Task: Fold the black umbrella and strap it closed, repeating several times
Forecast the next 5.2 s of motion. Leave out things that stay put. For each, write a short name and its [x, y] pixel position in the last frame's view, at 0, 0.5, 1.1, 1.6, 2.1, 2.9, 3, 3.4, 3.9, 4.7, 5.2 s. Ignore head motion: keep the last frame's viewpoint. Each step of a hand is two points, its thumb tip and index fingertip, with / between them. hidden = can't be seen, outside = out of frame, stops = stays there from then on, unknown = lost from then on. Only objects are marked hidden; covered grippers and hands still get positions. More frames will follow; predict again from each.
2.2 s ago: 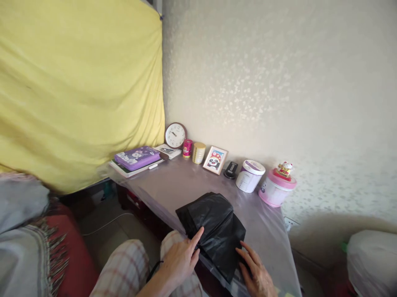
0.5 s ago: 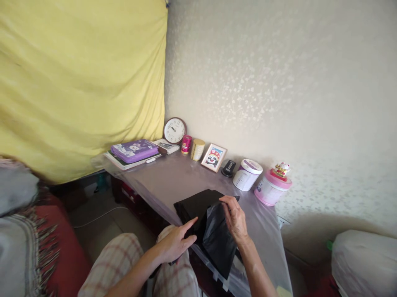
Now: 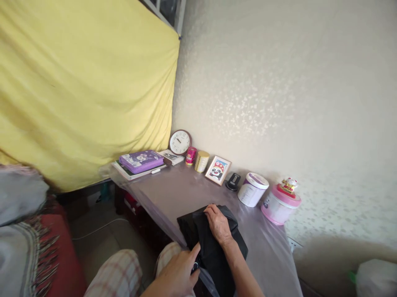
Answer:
black folding umbrella: [208, 237] [207, 235] [211, 239] [213, 241] [213, 241] [212, 238] [211, 236] [210, 234] [210, 233] [209, 245] [209, 244]
left hand: [195, 270]/[201, 245] [192, 271]/[206, 241] [196, 268]/[202, 241] [196, 268]/[201, 241] [196, 269]/[201, 242] [195, 259]/[197, 236] [194, 256]/[195, 235] [195, 253]/[193, 235] [196, 252]/[193, 234] [196, 269]/[196, 247] [197, 271]/[205, 247]
right hand: [208, 212]/[203, 213] [205, 215]/[201, 218] [212, 230]/[207, 227] [235, 219]/[231, 215] [239, 226]/[230, 218] [251, 244]/[242, 235] [253, 252]/[245, 239] [245, 256]/[238, 242] [236, 239]/[228, 234] [204, 217]/[201, 218] [203, 220]/[201, 221]

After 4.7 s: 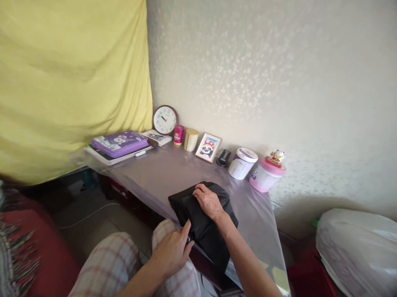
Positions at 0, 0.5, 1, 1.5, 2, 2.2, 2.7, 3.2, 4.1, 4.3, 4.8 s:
left hand: [190, 240]/[190, 221] [191, 241]/[198, 220] [191, 240]/[196, 218] [190, 240]/[195, 218] [189, 232]/[192, 215] [189, 229]/[191, 214] [188, 231]/[191, 215] [191, 232]/[193, 214] [191, 243]/[198, 219] [192, 242]/[202, 224] [191, 240]/[195, 219]
right hand: [195, 194]/[193, 195] [195, 196]/[193, 197] [218, 200]/[213, 196] [223, 197]/[215, 193] [244, 244]/[237, 234] [239, 255]/[233, 238] [237, 240]/[228, 235] [227, 202]/[220, 197] [197, 195]/[195, 197] stops

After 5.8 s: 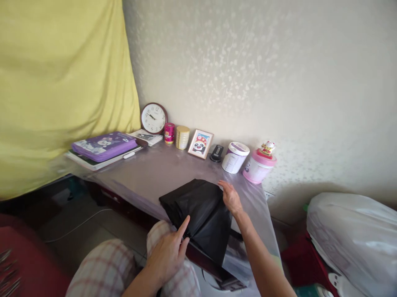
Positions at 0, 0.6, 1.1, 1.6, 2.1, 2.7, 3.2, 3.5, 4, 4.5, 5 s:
black folding umbrella: [197, 214] [198, 214] [198, 211] [199, 210] [196, 207] [192, 211] [192, 210] [192, 208] [192, 210] [197, 212] [204, 209]
left hand: [186, 237]/[188, 217] [186, 232]/[185, 217] [182, 228]/[183, 215] [186, 232]/[187, 214] [187, 228]/[186, 215] [184, 245]/[185, 222] [185, 245]/[190, 220] [185, 244]/[188, 219] [186, 242]/[187, 217] [189, 239]/[181, 214] [192, 236]/[181, 210]
right hand: [224, 190]/[216, 184] [233, 205]/[229, 201] [233, 220]/[223, 214] [235, 226]/[226, 224] [228, 202]/[222, 197] [197, 191]/[192, 191] [193, 193]/[191, 196] [195, 209]/[190, 207] [216, 189]/[211, 185] [236, 199]/[229, 195] [240, 202]/[234, 199]

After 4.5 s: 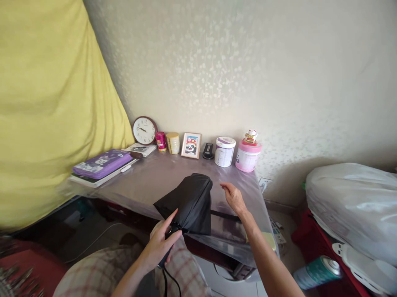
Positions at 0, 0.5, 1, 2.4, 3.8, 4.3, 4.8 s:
black folding umbrella: [187, 205] [193, 201] [192, 199] [182, 197] [186, 206] stops
left hand: [181, 227]/[174, 209] [181, 223]/[173, 205] [181, 221]/[177, 204] [177, 221]/[174, 204] [181, 237]/[183, 210] [182, 236]/[186, 214] [181, 236]/[185, 214]
right hand: [225, 187]/[219, 185] [226, 189]/[223, 187] [217, 195]/[219, 192] [210, 188]/[205, 187] [185, 187]/[183, 189] [213, 184]/[212, 181] [213, 183]/[215, 186]

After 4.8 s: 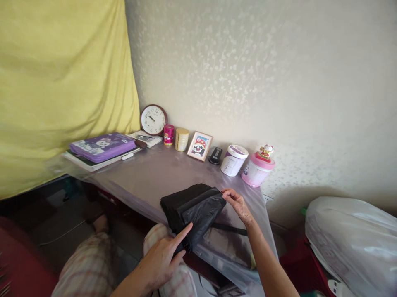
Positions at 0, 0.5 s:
right hand: [225, 195]/[225, 199] [221, 190]/[220, 192]

